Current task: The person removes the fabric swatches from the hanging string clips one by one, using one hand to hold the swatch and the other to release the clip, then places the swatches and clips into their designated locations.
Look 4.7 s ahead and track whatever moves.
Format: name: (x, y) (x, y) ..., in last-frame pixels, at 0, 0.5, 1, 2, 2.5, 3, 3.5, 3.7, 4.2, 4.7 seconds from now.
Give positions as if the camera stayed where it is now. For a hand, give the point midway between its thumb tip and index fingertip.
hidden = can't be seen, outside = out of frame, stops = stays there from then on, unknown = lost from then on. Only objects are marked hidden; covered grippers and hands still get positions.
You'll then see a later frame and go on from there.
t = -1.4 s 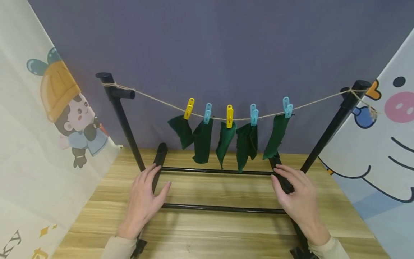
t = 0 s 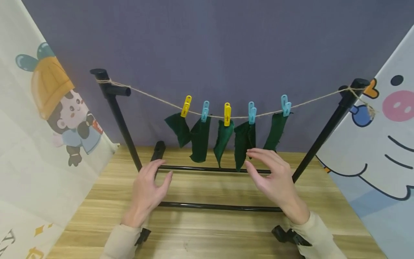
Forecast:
left hand: (170, 168) (172, 166) (176, 161) (179, 148) (179, 141) (181, 135) (181, 131) (181, 131) (180, 133) (181, 134)
right hand: (249, 160) (247, 158) (239, 150) (224, 130) (206, 113) (198, 101) (196, 97) (190, 100) (186, 101) (186, 104)

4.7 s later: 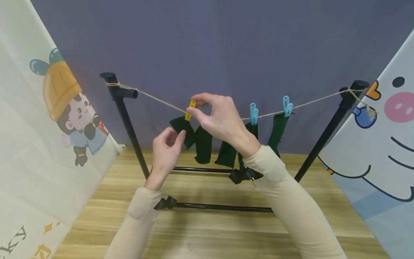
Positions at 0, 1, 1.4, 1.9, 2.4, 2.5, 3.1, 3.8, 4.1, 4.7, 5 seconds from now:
dark green fabric swatch: (185, 129) (186, 129) (187, 134) (188, 136) (187, 137) (187, 138) (186, 139) (183, 145) (183, 147) (183, 151) (182, 152)
yellow clothespin: (190, 110) (193, 106) (194, 104) (196, 101) (199, 99) (199, 99) (200, 98) (211, 100) (212, 109) (215, 128) (219, 135)
left hand: (185, 135) (186, 135) (185, 137) (184, 140) (184, 140) (184, 140) (184, 142) (181, 147) (179, 149) (180, 152) (179, 154)
right hand: (190, 105) (193, 103) (195, 100) (198, 98) (201, 96) (201, 96) (204, 95) (217, 100) (221, 109) (223, 129) (227, 136)

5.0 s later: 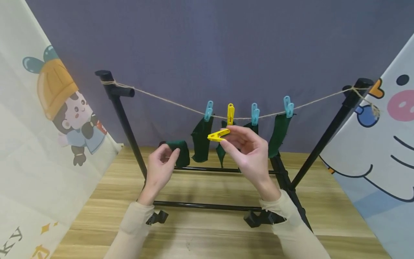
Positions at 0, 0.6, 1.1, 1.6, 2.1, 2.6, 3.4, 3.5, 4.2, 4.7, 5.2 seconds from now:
dark green fabric swatch: (181, 152) (180, 156) (180, 161) (180, 166) (177, 175) (176, 184) (166, 203) (165, 203) (163, 217) (164, 225) (163, 225)
yellow clothespin: (218, 135) (221, 148) (224, 155) (232, 163) (241, 173) (253, 181) (260, 200) (261, 202) (267, 210) (269, 216) (269, 223)
left hand: (178, 153) (176, 157) (177, 159) (178, 165) (176, 170) (175, 178) (167, 196) (167, 197) (166, 209) (167, 222) (165, 218)
right hand: (226, 136) (230, 149) (232, 156) (241, 164) (249, 175) (261, 182) (269, 205) (271, 207) (276, 215) (277, 221) (276, 233)

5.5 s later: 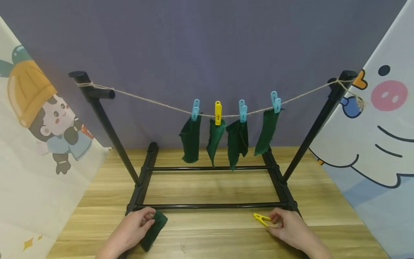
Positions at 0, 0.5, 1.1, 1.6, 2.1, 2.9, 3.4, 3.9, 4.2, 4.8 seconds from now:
left hand: (156, 221) (155, 216) (162, 201) (167, 195) (167, 192) (177, 179) (182, 171) (182, 166) (183, 164) (184, 159)
right hand: (270, 228) (269, 227) (260, 210) (252, 200) (248, 196) (242, 175) (237, 168) (231, 163) (230, 158) (226, 146)

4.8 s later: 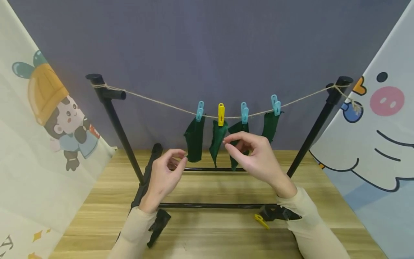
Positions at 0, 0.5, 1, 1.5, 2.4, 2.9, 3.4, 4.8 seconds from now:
left hand: (188, 158) (187, 151) (188, 144) (188, 138) (194, 135) (193, 136) (193, 137) (194, 141)
right hand: (228, 146) (223, 130) (215, 117) (208, 110) (201, 105) (200, 108) (201, 108) (207, 103)

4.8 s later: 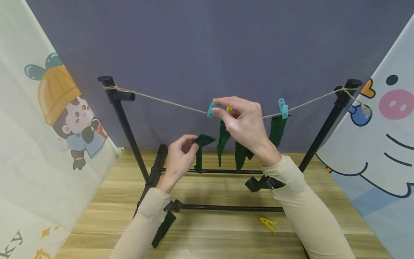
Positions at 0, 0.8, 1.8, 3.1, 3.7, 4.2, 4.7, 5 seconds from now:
dark green fabric swatch: (201, 146) (200, 150) (196, 158) (194, 165) (189, 175) (184, 180) (182, 184) (180, 189)
light blue clothespin: (212, 109) (218, 104) (226, 124) (229, 142) (236, 156) (246, 167) (254, 176) (255, 181)
left hand: (200, 142) (199, 146) (195, 153) (193, 162) (187, 172) (182, 176) (179, 182) (178, 186)
right hand: (214, 105) (223, 101) (231, 121) (236, 139) (243, 155) (253, 166) (262, 175) (263, 181)

